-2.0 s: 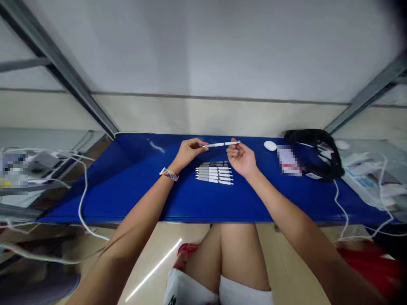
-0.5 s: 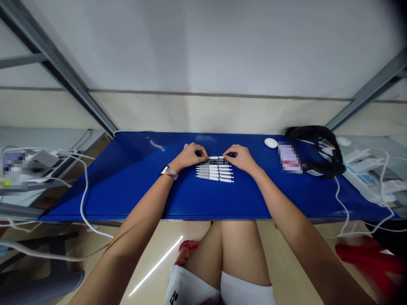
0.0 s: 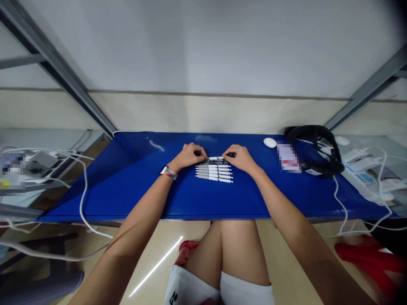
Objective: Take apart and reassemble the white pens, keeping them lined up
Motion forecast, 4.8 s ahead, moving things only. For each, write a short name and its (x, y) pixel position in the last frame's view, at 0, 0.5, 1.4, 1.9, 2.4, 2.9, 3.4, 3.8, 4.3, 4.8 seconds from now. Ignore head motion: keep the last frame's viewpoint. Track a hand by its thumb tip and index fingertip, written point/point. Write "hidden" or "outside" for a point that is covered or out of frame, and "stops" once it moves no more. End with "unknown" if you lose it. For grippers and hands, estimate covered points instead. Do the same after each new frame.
white pen with grey grip: (214, 179) (212, 178) (213, 153) (216, 145) (215, 146) (216, 144) (216, 144) (216, 143) (217, 141) (217, 140)
left hand: (205, 157)/(206, 160) (207, 155)/(208, 154) (202, 136)/(208, 146) (208, 145)/(207, 147) (207, 142)/(203, 150) (207, 140)/(204, 150) (209, 146)/(207, 144) (204, 138)/(205, 148) (202, 140)/(202, 141) (200, 140)/(200, 141)
right hand: (224, 156)/(222, 158) (215, 177)/(217, 179) (215, 157)/(218, 157) (227, 145)/(227, 144) (225, 145)/(225, 146) (223, 146)/(224, 145) (226, 144)/(226, 143) (227, 144)/(227, 142) (232, 141)/(230, 140) (238, 139)/(237, 138)

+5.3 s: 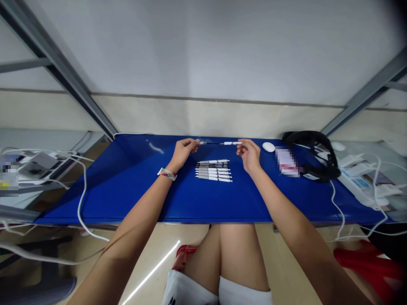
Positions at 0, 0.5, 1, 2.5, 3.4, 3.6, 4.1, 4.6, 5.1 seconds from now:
white pen with grey grip: (219, 143) (215, 147) (217, 148) (218, 145) (218, 146) (219, 146) (219, 146) (218, 146) (216, 152)
left hand: (200, 140)/(199, 147) (208, 149)/(205, 150) (208, 149)/(207, 141) (207, 150)/(203, 148) (208, 151)/(201, 150) (208, 151)/(201, 150) (208, 151)/(202, 150) (208, 151)/(200, 150) (205, 151)/(206, 153)
right hand: (242, 142)/(240, 141) (227, 149)/(226, 148) (228, 149)/(227, 146) (234, 142)/(229, 140) (234, 140)/(230, 141) (236, 138)/(230, 140) (237, 137)/(231, 142) (236, 137)/(229, 141) (225, 152)/(224, 152)

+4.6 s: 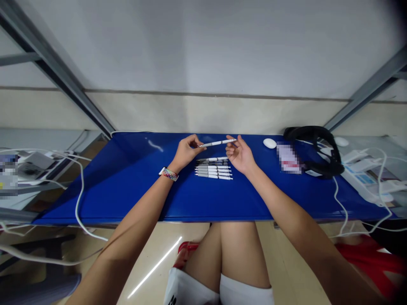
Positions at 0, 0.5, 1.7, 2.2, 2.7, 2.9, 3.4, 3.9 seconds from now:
white pen with grey grip: (218, 143) (216, 149) (213, 157) stops
white pen with grey grip: (214, 177) (214, 177) (214, 177) (212, 176) (209, 185) (213, 168) (215, 149) (216, 148)
left hand: (207, 148)/(200, 148) (204, 148)/(205, 151) (206, 145)/(210, 151) (198, 141)/(203, 146) (198, 140)/(202, 146) (196, 136)/(201, 141) (211, 148)/(212, 150) (208, 143)/(203, 155)
right hand: (236, 134)/(229, 138) (225, 149)/(224, 149) (222, 154)/(216, 152) (210, 174)/(210, 179) (209, 188)/(213, 188) (209, 170)/(212, 169) (223, 148)/(222, 149) (225, 147)/(224, 147)

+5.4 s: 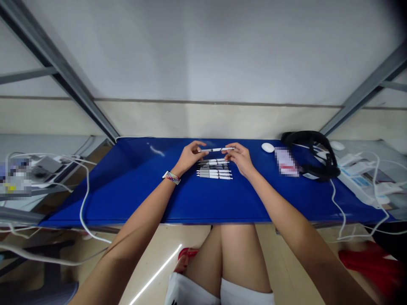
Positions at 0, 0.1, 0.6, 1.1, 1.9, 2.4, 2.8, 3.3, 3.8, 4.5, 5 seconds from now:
left hand: (210, 151)/(207, 151) (209, 151)/(207, 152) (202, 146)/(203, 146) (200, 143)/(200, 152) (207, 147)/(208, 148) (207, 148)/(207, 140) (207, 148)/(208, 149) (208, 151)/(205, 148) stops
right hand: (226, 150)/(227, 148) (227, 149)/(229, 147) (234, 147)/(234, 145) (238, 147)/(237, 145) (227, 150)/(227, 149) (226, 150)/(227, 149) (227, 150)/(228, 148) (235, 143)/(228, 141) (237, 141)/(231, 141) stops

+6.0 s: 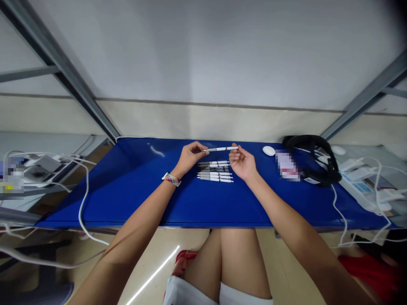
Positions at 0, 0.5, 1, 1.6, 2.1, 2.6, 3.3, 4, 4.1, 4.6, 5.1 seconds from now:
white pen with grey grip: (214, 165) (214, 165) (214, 165) (214, 165) (213, 169) (211, 174) stops
white pen with grey grip: (214, 163) (214, 163) (214, 163) (214, 163) (213, 165) (211, 171) stops
white pen with grey grip: (221, 148) (217, 150) (215, 160) (214, 160) (213, 163) (211, 168) stops
white pen with grey grip: (215, 180) (215, 180) (215, 180) (215, 180) (215, 182) (213, 189) (212, 196) (211, 151) (212, 153) (214, 153) (215, 151)
dark grey pen: (214, 169) (214, 169) (214, 169) (214, 169) (214, 172) (212, 177) stops
white pen with grey grip: (215, 173) (215, 173) (215, 173) (215, 173) (214, 175) (212, 182) stops
white pen with grey grip: (215, 176) (215, 176) (215, 176) (215, 176) (215, 178) (212, 186) stops
left hand: (210, 153)/(206, 151) (206, 152)/(205, 149) (205, 160)/(206, 162) (208, 151)/(210, 152) (207, 154)/(210, 157) (202, 160)/(205, 164) (199, 152)/(203, 155) (207, 154)/(206, 151) (207, 155)/(207, 154) (207, 155)/(207, 153) (206, 153)/(205, 149)
right hand: (236, 146)/(235, 143) (228, 151)/(228, 150) (227, 157)/(222, 158) (227, 155)/(223, 152) (223, 158)/(218, 157) (220, 166)/(215, 166) (215, 198)/(213, 198) (224, 149)/(224, 149) (225, 151)/(225, 151) stops

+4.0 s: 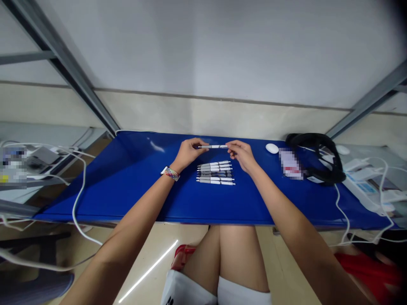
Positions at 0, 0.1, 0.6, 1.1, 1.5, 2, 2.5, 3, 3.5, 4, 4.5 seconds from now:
left hand: (210, 150)/(209, 147) (209, 151)/(209, 149) (210, 150)/(209, 149) (208, 149)/(207, 145) (202, 142)/(200, 155) (201, 145)/(201, 144) (199, 141)/(200, 149) (198, 139)/(197, 152) (202, 142)/(201, 155) (201, 142)/(205, 145) (203, 147)/(206, 141)
right hand: (226, 145)/(227, 145) (228, 148)/(227, 147) (229, 149)/(228, 147) (229, 147)/(229, 145) (230, 148)/(229, 145) (235, 145)/(235, 144) (240, 146)/(238, 144) (242, 145)/(240, 144) (232, 148)/(230, 146) (229, 148)/(227, 147) (228, 148)/(226, 147)

